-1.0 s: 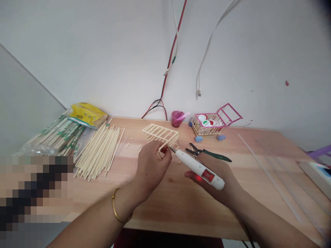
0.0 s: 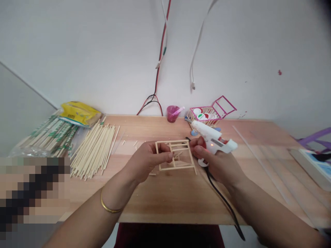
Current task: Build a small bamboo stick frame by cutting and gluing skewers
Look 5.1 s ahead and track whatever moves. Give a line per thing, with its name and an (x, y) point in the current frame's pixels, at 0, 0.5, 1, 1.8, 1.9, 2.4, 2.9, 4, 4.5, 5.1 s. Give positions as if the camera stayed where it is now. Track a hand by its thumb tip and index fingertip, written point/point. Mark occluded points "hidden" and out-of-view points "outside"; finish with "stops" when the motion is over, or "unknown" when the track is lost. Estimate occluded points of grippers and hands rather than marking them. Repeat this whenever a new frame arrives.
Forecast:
white hot glue gun: (204, 149) (210, 140) (212, 141) (230, 139) (222, 148) (213, 150) (211, 150) (211, 150) (211, 149) (220, 144)
bamboo stick frame: (174, 155) (179, 158) (178, 158) (169, 139) (169, 137) (169, 138) (169, 137) (169, 137) (169, 137) (162, 134)
left hand: (174, 154)/(170, 157) (180, 158)/(174, 161) (181, 157)/(175, 160) (174, 148)/(174, 147) (173, 147)/(172, 146) (175, 148)/(174, 148) (175, 149)/(174, 148) (174, 149)/(173, 149) (174, 148)/(173, 148) (169, 143)/(167, 144)

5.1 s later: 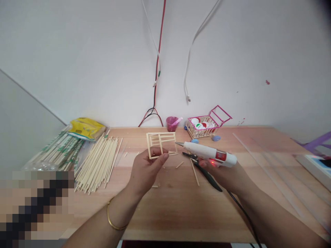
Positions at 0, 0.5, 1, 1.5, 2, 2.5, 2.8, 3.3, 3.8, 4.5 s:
white hot glue gun: (208, 154) (207, 154) (206, 153) (204, 151) (204, 157) (216, 162) (225, 166) stops
bamboo stick frame: (161, 145) (160, 144) (160, 144) (161, 144) (153, 138) (157, 140) (158, 141) (171, 148) (172, 149) (169, 149)
short bamboo stick piece: (179, 165) (179, 165) (179, 165) (179, 165) (179, 165) (179, 165) (179, 161) (179, 152) (177, 154) (176, 150)
left hand: (168, 154)/(167, 154) (166, 153)/(166, 153) (166, 154)/(166, 153) (166, 154)/(166, 154) (158, 146)/(157, 147) (163, 149)/(160, 148) (162, 149)/(160, 150) (175, 160)/(172, 160) (176, 163)/(174, 162) (174, 160)/(171, 160)
right hand: (196, 161)/(198, 161) (194, 160)/(194, 157) (194, 160)/(193, 156) (193, 158)/(200, 159) (205, 164)/(209, 162) (193, 166)/(188, 161) (182, 160)/(182, 162) (186, 155)/(183, 154) (183, 156)/(181, 155) (188, 154)/(192, 148)

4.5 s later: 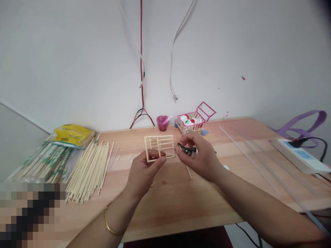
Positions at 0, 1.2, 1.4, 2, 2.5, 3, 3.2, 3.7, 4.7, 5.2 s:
bamboo stick frame: (160, 147) (164, 149) (165, 149) (165, 149) (165, 149) (165, 149) (165, 149) (164, 150) (129, 134) (142, 140)
left hand: (166, 157)/(163, 158) (170, 162)/(168, 162) (170, 162)/(168, 162) (170, 162)/(168, 162) (169, 163)/(167, 162) (170, 162)/(168, 162) (170, 162)/(168, 162) (170, 161)/(167, 160) (132, 138)/(127, 141) (142, 142)/(140, 143)
right hand: (178, 150)/(181, 145) (172, 154)/(167, 151) (172, 154)/(168, 153) (173, 154)/(169, 153) (172, 153)/(169, 154) (171, 153)/(169, 153) (171, 154)/(169, 154) (171, 154)/(167, 152) (198, 125)/(199, 126) (164, 185)/(161, 185)

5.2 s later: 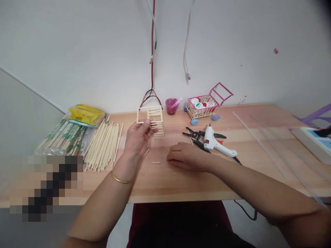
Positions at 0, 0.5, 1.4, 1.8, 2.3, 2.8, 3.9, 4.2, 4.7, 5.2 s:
white hot glue gun: (216, 143) (216, 143) (216, 143) (211, 128) (213, 141) (241, 139) (244, 141) stops
bamboo stick frame: (151, 120) (164, 122) (160, 123) (161, 122) (161, 122) (159, 123) (159, 124) (158, 123) (160, 122) (163, 124)
long bamboo skewer: (192, 142) (192, 142) (192, 142) (192, 142) (192, 142) (192, 142) (195, 154) (180, 120) (174, 124) (177, 124)
left hand: (151, 121)/(149, 123) (164, 132)/(163, 130) (161, 126)/(159, 126) (162, 128)/(160, 126) (164, 130)/(160, 125) (157, 125)/(148, 117) (157, 122)/(159, 125) (158, 123)/(159, 126) (162, 130)/(162, 129) (165, 133)/(165, 131)
right hand: (171, 163)/(168, 163) (173, 164)/(172, 164) (192, 145)/(197, 147) (199, 145)/(200, 144) (223, 150)/(222, 145) (251, 146)/(251, 146) (201, 156)/(200, 159) (195, 131)/(186, 128) (189, 130)/(183, 128) (187, 131)/(183, 130)

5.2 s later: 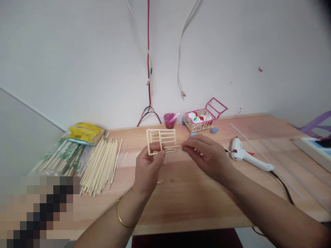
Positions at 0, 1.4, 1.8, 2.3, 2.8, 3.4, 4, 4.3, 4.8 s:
long bamboo skewer: (174, 147) (176, 149) (175, 150) (176, 151) (176, 151) (175, 151) (175, 150) (176, 150) (180, 153)
left hand: (164, 150)/(164, 149) (165, 150)/(165, 149) (165, 150)/(165, 149) (166, 150)/(166, 150) (166, 149)/(166, 150) (162, 148)/(167, 148) (164, 149)/(166, 151) (157, 142)/(159, 143) (149, 140)/(145, 138)
right hand: (187, 148)/(182, 147) (186, 151)/(181, 150) (184, 153)/(181, 153) (184, 154)/(183, 155) (184, 154)/(183, 155) (184, 154)/(183, 155) (184, 153)/(184, 156) (186, 153)/(186, 156) (190, 154)/(189, 157)

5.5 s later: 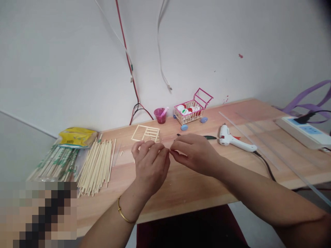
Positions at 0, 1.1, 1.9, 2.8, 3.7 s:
dark green-handled cutters: (209, 137) (192, 148) (185, 158) (182, 159) (189, 183)
long bamboo skewer: (170, 149) (177, 141) (182, 142) (189, 146) (188, 167)
left hand: (164, 153)/(170, 152) (172, 158)/(171, 157) (173, 159)/(171, 159) (175, 160)/(172, 162) (185, 200)/(196, 174)
right hand: (173, 151)/(172, 152) (198, 156)/(198, 146) (195, 170)/(184, 154) (190, 170)/(179, 152) (200, 194)/(178, 183)

